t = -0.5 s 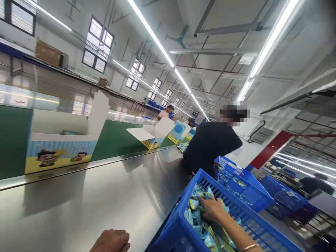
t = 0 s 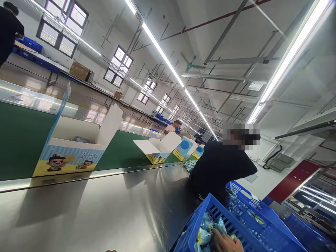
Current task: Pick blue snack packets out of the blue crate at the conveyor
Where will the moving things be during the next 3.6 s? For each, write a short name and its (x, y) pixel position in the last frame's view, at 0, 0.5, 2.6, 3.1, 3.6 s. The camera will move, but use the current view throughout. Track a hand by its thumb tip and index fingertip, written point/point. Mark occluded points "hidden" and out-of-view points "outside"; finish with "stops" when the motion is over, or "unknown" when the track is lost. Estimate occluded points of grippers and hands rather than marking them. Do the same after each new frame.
blue and yellow snack packet: hidden (179, 199) (152, 215) (158, 212) (162, 207)

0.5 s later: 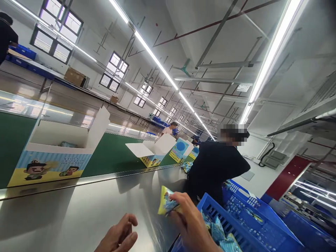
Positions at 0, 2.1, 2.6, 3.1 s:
blue and yellow snack packet: (168, 202) (140, 221) (147, 217) (152, 211)
right hand: (177, 208)/(172, 197) (144, 217)/(146, 219) (152, 227)/(158, 230) (155, 228)/(150, 209)

